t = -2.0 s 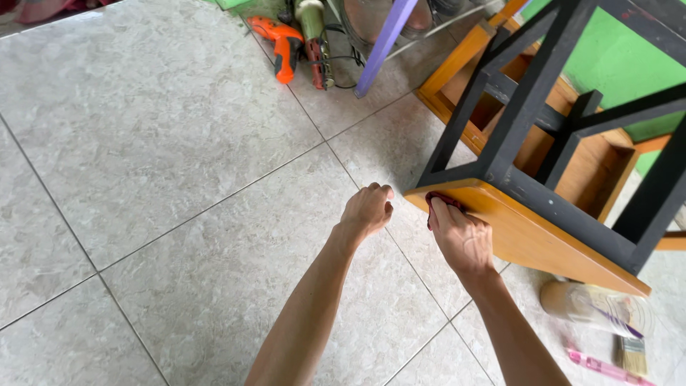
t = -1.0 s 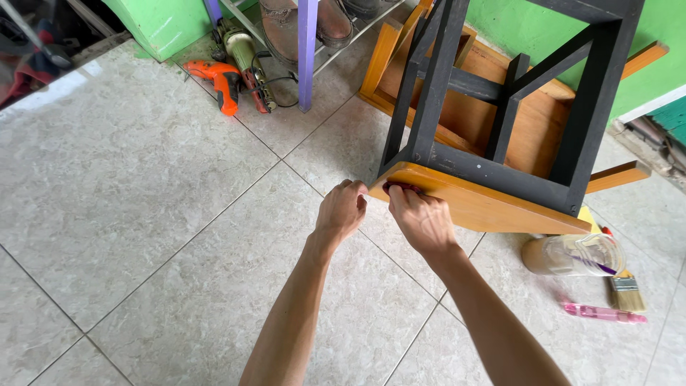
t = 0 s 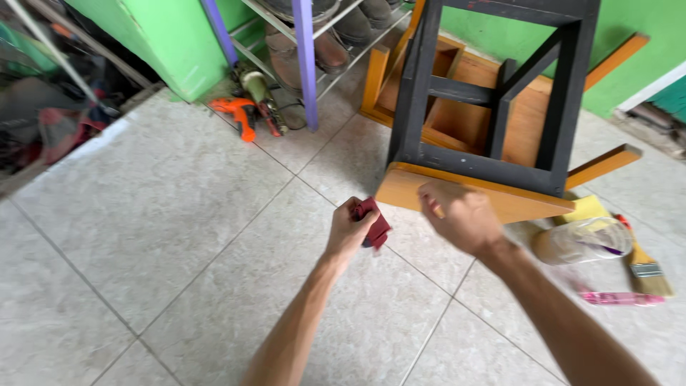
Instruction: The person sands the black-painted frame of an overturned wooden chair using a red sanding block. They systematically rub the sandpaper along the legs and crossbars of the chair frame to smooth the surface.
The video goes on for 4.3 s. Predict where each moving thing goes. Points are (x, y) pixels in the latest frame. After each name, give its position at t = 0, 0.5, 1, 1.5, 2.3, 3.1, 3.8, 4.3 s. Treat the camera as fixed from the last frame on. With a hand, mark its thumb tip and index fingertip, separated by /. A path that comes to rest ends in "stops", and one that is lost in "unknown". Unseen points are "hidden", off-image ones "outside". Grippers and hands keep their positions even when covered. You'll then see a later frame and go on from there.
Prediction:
dark red folded sandpaper: (371, 223) (396, 181) (421, 184) (408, 195) (396, 198) (416, 183) (426, 183) (419, 201)
left hand: (378, 209)/(372, 212) (404, 173)/(400, 177) (419, 181)/(417, 181) (385, 183)/(394, 186) (373, 191)/(383, 188) (417, 178)/(415, 180) (417, 177)/(419, 180) (409, 195)/(412, 199)
right hand: (428, 202)/(424, 197) (444, 152)/(452, 155) (449, 148)/(451, 154) stops

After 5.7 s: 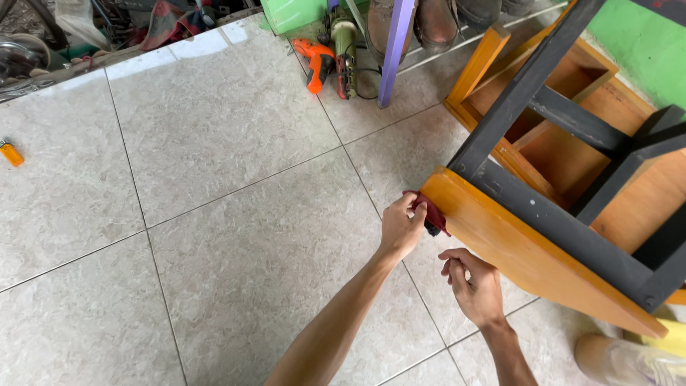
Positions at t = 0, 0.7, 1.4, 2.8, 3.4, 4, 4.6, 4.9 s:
dark red folded sandpaper: (431, 214) (435, 206) (422, 207) (440, 216) (415, 204) (439, 225) (457, 219) (463, 232)
left hand: (424, 202)/(423, 202) (438, 207)/(435, 209) (407, 196)/(413, 201) (440, 208)/(438, 215) (412, 200)/(413, 205) (440, 223)/(440, 227) (447, 207)/(451, 218) (465, 227)/(462, 232)

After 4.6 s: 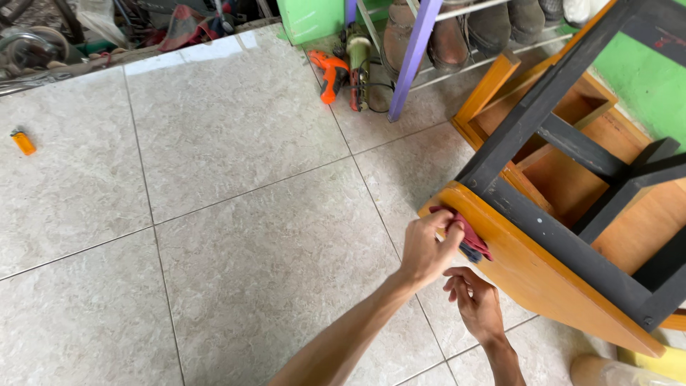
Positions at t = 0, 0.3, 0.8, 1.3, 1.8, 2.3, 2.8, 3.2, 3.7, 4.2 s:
dark red folded sandpaper: (467, 235) (472, 249) (456, 250) (478, 252) (461, 252) (491, 255) (484, 261) (469, 259) (495, 270) (495, 240)
left hand: (457, 222)/(461, 233) (475, 244)/(471, 248) (452, 243)/(453, 251) (464, 231)/(468, 237) (458, 246)/(457, 251) (476, 233)/(478, 240) (479, 249)/(475, 256) (469, 252)/(463, 260) (472, 266)/(463, 268) (448, 160)/(450, 181)
right hand: (459, 280)/(445, 276) (461, 279)/(450, 275) (451, 284)/(449, 268) (462, 286)/(457, 271) (451, 294)/(442, 281) (460, 297)/(449, 282) (465, 304)/(452, 283) (455, 296)/(446, 282) (490, 273)/(479, 262) (486, 243)/(487, 247)

